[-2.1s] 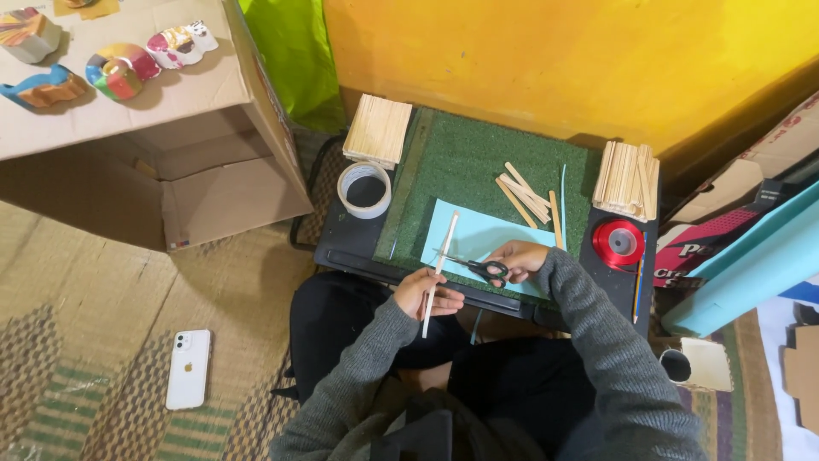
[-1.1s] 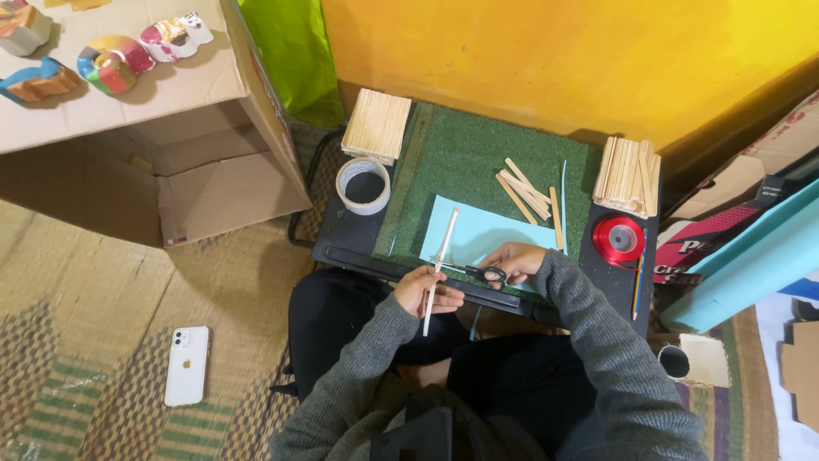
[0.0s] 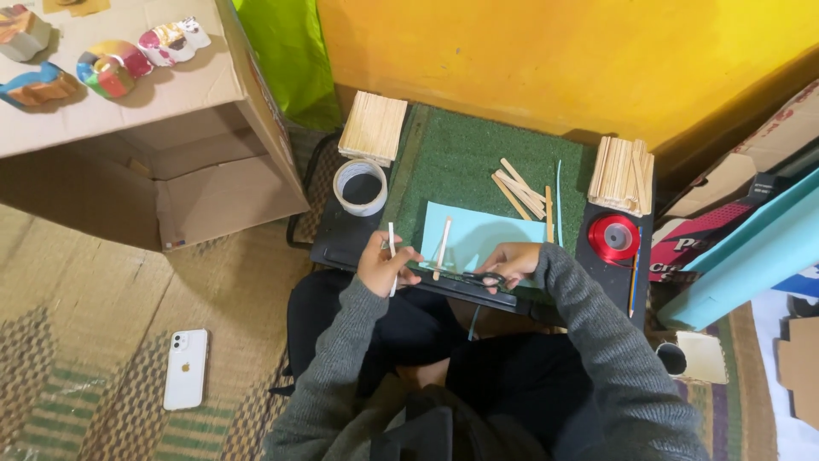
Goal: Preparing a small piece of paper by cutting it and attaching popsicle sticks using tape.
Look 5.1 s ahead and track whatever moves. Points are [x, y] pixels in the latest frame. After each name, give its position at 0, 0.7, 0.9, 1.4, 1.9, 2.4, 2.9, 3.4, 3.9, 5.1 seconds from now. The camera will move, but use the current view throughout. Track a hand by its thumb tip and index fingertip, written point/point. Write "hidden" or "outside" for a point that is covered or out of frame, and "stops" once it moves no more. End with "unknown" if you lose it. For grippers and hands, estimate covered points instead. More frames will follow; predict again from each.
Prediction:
green-handled scissors: [471, 277] [464, 300] [462, 301] [462, 305] [464, 318] [602, 280] [588, 280] stops
thin white tape roll: [392, 257] [387, 283] [387, 283] [384, 286] [387, 285] [401, 248] [418, 238] [426, 235] [375, 217] [360, 170]
popsicle stick with white tape: [442, 248] [442, 263] [441, 263] [442, 268] [440, 268] [449, 229] [467, 226] [471, 241] stops
left hand: [409, 250]/[397, 240] [431, 281]/[414, 271] [429, 284]/[415, 272] [427, 289]/[414, 272] [426, 288]/[413, 271] [435, 258]/[415, 246] [446, 252]/[430, 234] [445, 253]/[436, 230] [404, 221]/[387, 195] [381, 186]/[379, 187]
right hand: [486, 282]/[475, 280] [480, 315]/[470, 297] [476, 317]/[470, 299] [476, 320]/[470, 303] [482, 330]/[469, 312] [594, 308]/[611, 284] [528, 244]/[530, 235] [497, 216]/[501, 210] [509, 217]/[511, 213] [508, 220]/[509, 215]

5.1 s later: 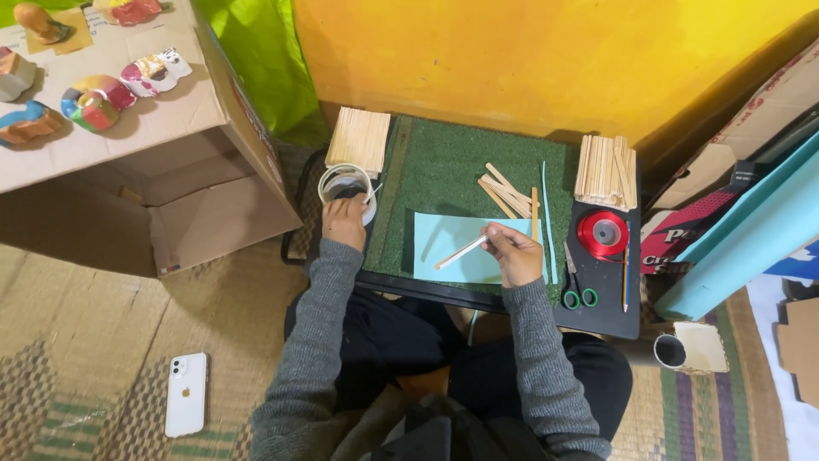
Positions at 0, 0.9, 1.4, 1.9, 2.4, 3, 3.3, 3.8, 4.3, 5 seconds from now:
popsicle stick with white tape: [463, 251] [470, 245] [488, 253] [492, 252] [491, 247] [473, 232] [472, 229] [476, 240] [472, 241] [491, 235]
left hand: [366, 202]/[364, 204] [451, 241]/[449, 229] [489, 259]/[492, 249] [486, 255]/[489, 251] [467, 253]/[466, 228] [501, 246]/[496, 237] [495, 243]/[493, 238] [452, 218]/[452, 212] [494, 252]/[480, 238] [458, 245]/[459, 241]
right hand: [491, 228]/[493, 223] [497, 232]/[500, 228] [516, 244]/[518, 240] [523, 245]/[525, 241] [530, 244]/[532, 241] [511, 250]/[512, 247] [507, 253]/[506, 250] [502, 259]/[502, 258] [510, 264]/[511, 261] [526, 223]/[537, 221]

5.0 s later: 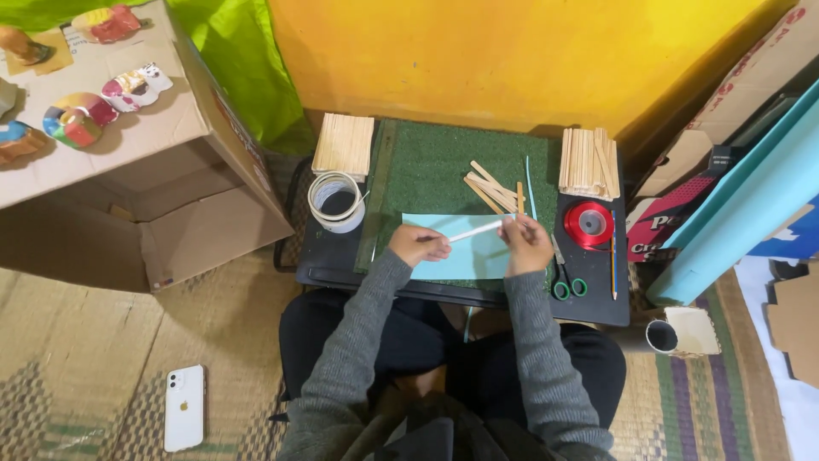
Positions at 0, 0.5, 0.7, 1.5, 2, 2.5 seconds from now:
popsicle stick with white tape: [476, 230] [466, 213] stops
right hand: [509, 217]/[520, 215] [450, 230]/[452, 226] [447, 232]/[448, 227] stops

